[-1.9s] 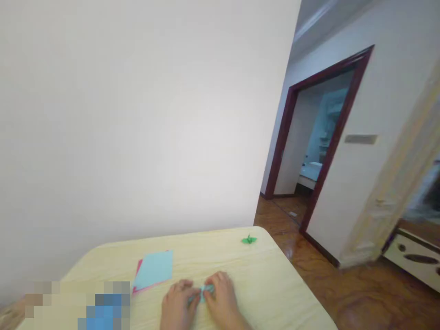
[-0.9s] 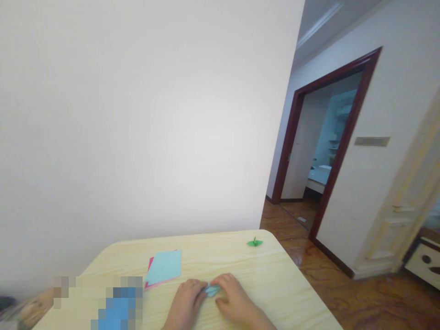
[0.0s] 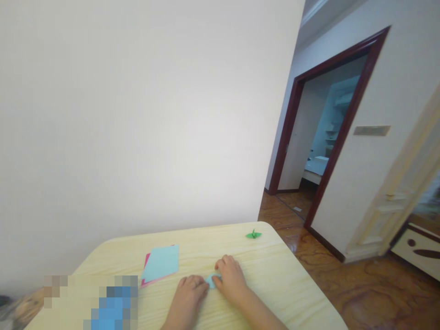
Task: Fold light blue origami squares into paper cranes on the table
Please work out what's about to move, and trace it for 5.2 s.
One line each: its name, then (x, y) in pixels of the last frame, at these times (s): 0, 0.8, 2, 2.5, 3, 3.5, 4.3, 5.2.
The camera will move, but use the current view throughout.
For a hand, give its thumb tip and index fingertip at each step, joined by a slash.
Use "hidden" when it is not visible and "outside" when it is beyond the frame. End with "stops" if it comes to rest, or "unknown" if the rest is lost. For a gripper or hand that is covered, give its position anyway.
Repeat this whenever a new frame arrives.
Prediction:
folded light blue origami paper: (210, 281) (211, 279) (210, 279) (210, 280) (208, 288) stops
left hand: (206, 291)/(212, 291) (205, 281)/(208, 286) (205, 283)/(206, 281) (202, 283)/(207, 282) (205, 294)/(212, 287) (205, 292)/(210, 297) (204, 292)/(210, 291) (204, 290)/(208, 289)
right hand: (216, 277)/(215, 271) (217, 279)/(216, 281) (217, 279)/(218, 274) (218, 281)/(215, 274) (215, 305)/(213, 307) (214, 292)/(210, 293) (212, 289)/(210, 290) (212, 285)/(212, 287)

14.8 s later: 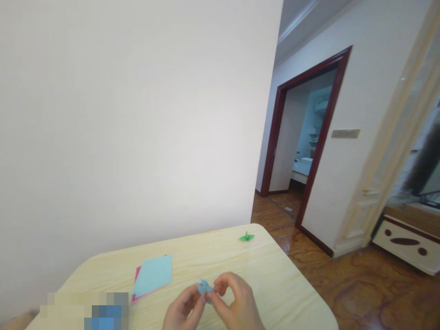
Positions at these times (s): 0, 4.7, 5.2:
folded light blue origami paper: (205, 289) (206, 297) (208, 300)
right hand: (211, 295)/(213, 290) (216, 302)/(213, 305) (214, 304)/(210, 307)

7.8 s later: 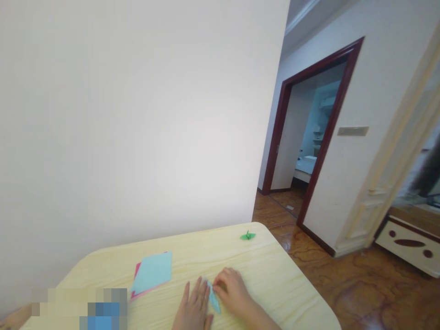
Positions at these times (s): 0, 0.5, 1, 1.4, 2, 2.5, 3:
folded light blue origami paper: (212, 297) (214, 295) (213, 292) (207, 282) (208, 288) stops
left hand: (208, 313)/(213, 287) (206, 298)/(212, 287) (205, 287)/(209, 289) (204, 280)/(209, 284) (209, 280)/(207, 291) (208, 283)/(209, 292) (208, 288)/(208, 291)
right hand: (214, 289)/(214, 288) (216, 286)/(215, 286) (222, 289)/(211, 287) (207, 283)/(207, 277) (209, 280)/(207, 280) (212, 282)/(206, 288) (210, 284)/(207, 281)

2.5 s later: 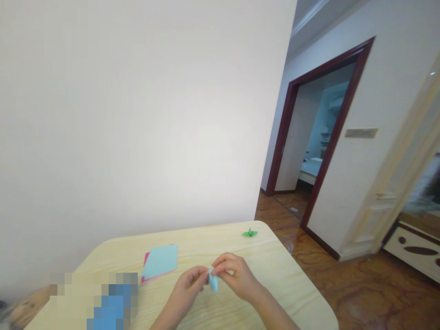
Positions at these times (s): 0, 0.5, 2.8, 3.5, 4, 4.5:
folded light blue origami paper: (213, 280) (211, 278) (216, 281) (214, 291) (205, 284) (204, 292)
right hand: (215, 271)/(210, 276) (213, 272)/(211, 270) (218, 288)/(216, 281) (216, 282)/(218, 273) (208, 282)/(216, 275) (210, 285)/(201, 278)

